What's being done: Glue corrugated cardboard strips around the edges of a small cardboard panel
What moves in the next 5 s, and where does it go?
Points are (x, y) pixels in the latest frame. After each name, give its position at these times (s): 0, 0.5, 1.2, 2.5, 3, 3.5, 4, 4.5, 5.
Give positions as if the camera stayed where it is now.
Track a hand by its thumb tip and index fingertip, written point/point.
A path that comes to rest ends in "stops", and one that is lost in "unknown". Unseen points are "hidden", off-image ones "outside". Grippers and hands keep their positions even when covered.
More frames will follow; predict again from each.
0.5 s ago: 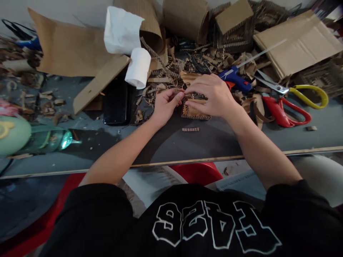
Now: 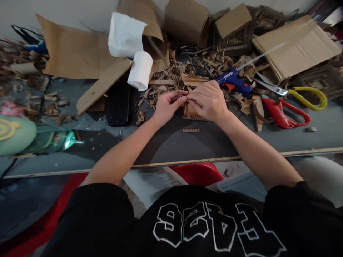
long corrugated cardboard strip: (183, 93) (185, 93) (183, 90) (203, 92) (214, 86) (191, 100) (196, 100) (199, 106) (196, 105)
left hand: (189, 98)/(189, 97) (190, 100)/(190, 98) (188, 98)/(189, 102) (188, 108)/(185, 114) (189, 111)/(180, 117) (188, 110)/(186, 115) (190, 113)/(190, 116) (195, 111)/(191, 112) (194, 107)/(194, 109)
right hand: (188, 99)/(185, 98) (192, 94)/(189, 93) (189, 100)/(185, 96) (244, 55)/(241, 60) unknown

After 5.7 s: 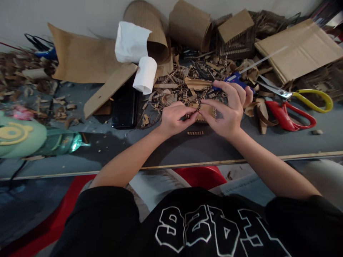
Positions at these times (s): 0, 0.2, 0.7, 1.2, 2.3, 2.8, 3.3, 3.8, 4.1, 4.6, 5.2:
long corrugated cardboard strip: (198, 108) (198, 107) (199, 108) (198, 108) (195, 112) (189, 106) (193, 110) (193, 109) (187, 101) (189, 104) (196, 104)
left hand: (199, 113)/(196, 112) (198, 112)/(196, 112) (197, 112)/(196, 111) (196, 115)/(194, 113) (201, 110)/(194, 120) (189, 96)/(191, 108) (197, 104)/(194, 116) (194, 100)/(195, 112) (187, 95)/(195, 104) (186, 94)/(196, 100) (198, 108)/(200, 105)
right hand: (201, 109)/(201, 102) (201, 109)/(200, 102) (201, 110)/(202, 105) (200, 109)/(200, 105) (198, 114)/(197, 116) (202, 116)/(198, 118) (198, 116)/(194, 111) (203, 112)/(198, 113) (210, 103)/(207, 105) (195, 121)/(198, 124) (196, 120)/(200, 128)

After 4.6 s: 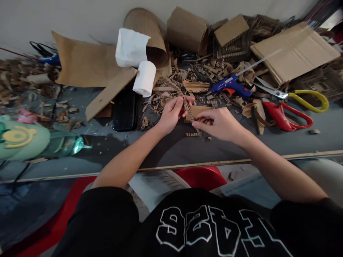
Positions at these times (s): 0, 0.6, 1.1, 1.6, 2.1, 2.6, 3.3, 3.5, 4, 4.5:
long corrugated cardboard strip: (187, 106) (194, 106) (194, 109) (190, 105) stops
blue hot glue gun: (230, 85) (230, 85) (229, 84) (233, 74) (225, 83) stops
left hand: (184, 97)/(194, 102) (196, 110)/(198, 107) (194, 106)/(195, 108) (190, 102)/(190, 106) (193, 107)/(190, 107) (193, 107)/(192, 106) (193, 108)/(190, 110) (193, 108)/(192, 108) (193, 107)/(193, 106) (191, 106)/(192, 105)
right hand: (193, 123)/(196, 125) (194, 122)/(199, 129) (226, 95)/(236, 90) (229, 86)/(237, 83) (220, 95)/(227, 88) (221, 96)/(233, 92) (220, 97)/(225, 87) (222, 96)/(224, 82) (225, 94)/(227, 79) (226, 93)/(226, 77)

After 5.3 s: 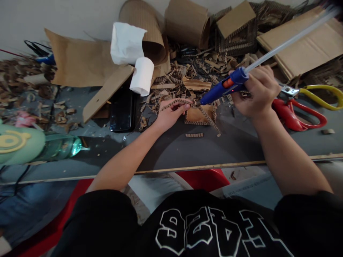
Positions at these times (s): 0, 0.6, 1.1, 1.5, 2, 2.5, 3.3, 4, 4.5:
long corrugated cardboard strip: (193, 104) (194, 109) (191, 103) (201, 106) (197, 104) (196, 106) (196, 107) (197, 103) (198, 99)
blue hot glue gun: (228, 84) (238, 69) (235, 78) stops
left hand: (191, 104)/(191, 103) (193, 107)/(194, 108) (189, 104)/(192, 101) (176, 95)/(183, 85) (195, 110)/(192, 104) (195, 111)/(194, 106) (194, 111)/(194, 107) (192, 108)/(192, 102) (189, 102)/(187, 96)
right hand: (230, 90)/(229, 74) (231, 83)/(261, 48) (200, 110)/(200, 103) (209, 99)/(205, 97) (206, 102)/(203, 102) (201, 108)/(202, 105) (201, 109)/(202, 107) (205, 103)/(202, 101) (208, 99)/(211, 97)

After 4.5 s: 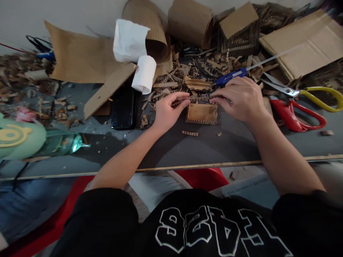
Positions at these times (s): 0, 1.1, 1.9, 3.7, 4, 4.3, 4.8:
long corrugated cardboard strip: (199, 99) (199, 102) (200, 108) (208, 100) (212, 92) (204, 95) (200, 98)
left hand: (191, 101)/(189, 95) (192, 106)/(189, 106) (199, 112)/(198, 107) (197, 110)/(195, 107) (195, 110)/(193, 107) (199, 99)/(197, 99) (197, 102)/(198, 97)
right hand: (210, 99)/(212, 97) (203, 112)/(204, 97) (204, 111)/(199, 108) unknown

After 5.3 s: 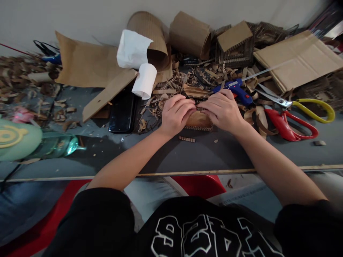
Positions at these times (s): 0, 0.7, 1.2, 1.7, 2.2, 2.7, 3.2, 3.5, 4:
long corrugated cardboard strip: (197, 106) (197, 107) (198, 108) (199, 107) (198, 106) (201, 106) (204, 103) (217, 89) (216, 101)
left hand: (194, 111)/(194, 107) (193, 110)/(192, 109) (193, 112)/(193, 110) (188, 113)/(189, 112) (195, 112)/(186, 107) (194, 110)/(186, 107) (191, 109)/(186, 108) (181, 101)/(178, 101) (195, 111)/(189, 103)
right hand: (202, 109)/(196, 106) (201, 111)/(196, 108) (201, 110)/(196, 108) (205, 107)/(200, 105) (200, 111)/(196, 106) (205, 107)/(199, 102) (206, 103)/(202, 100) (217, 94)/(213, 91) (203, 106)/(199, 102)

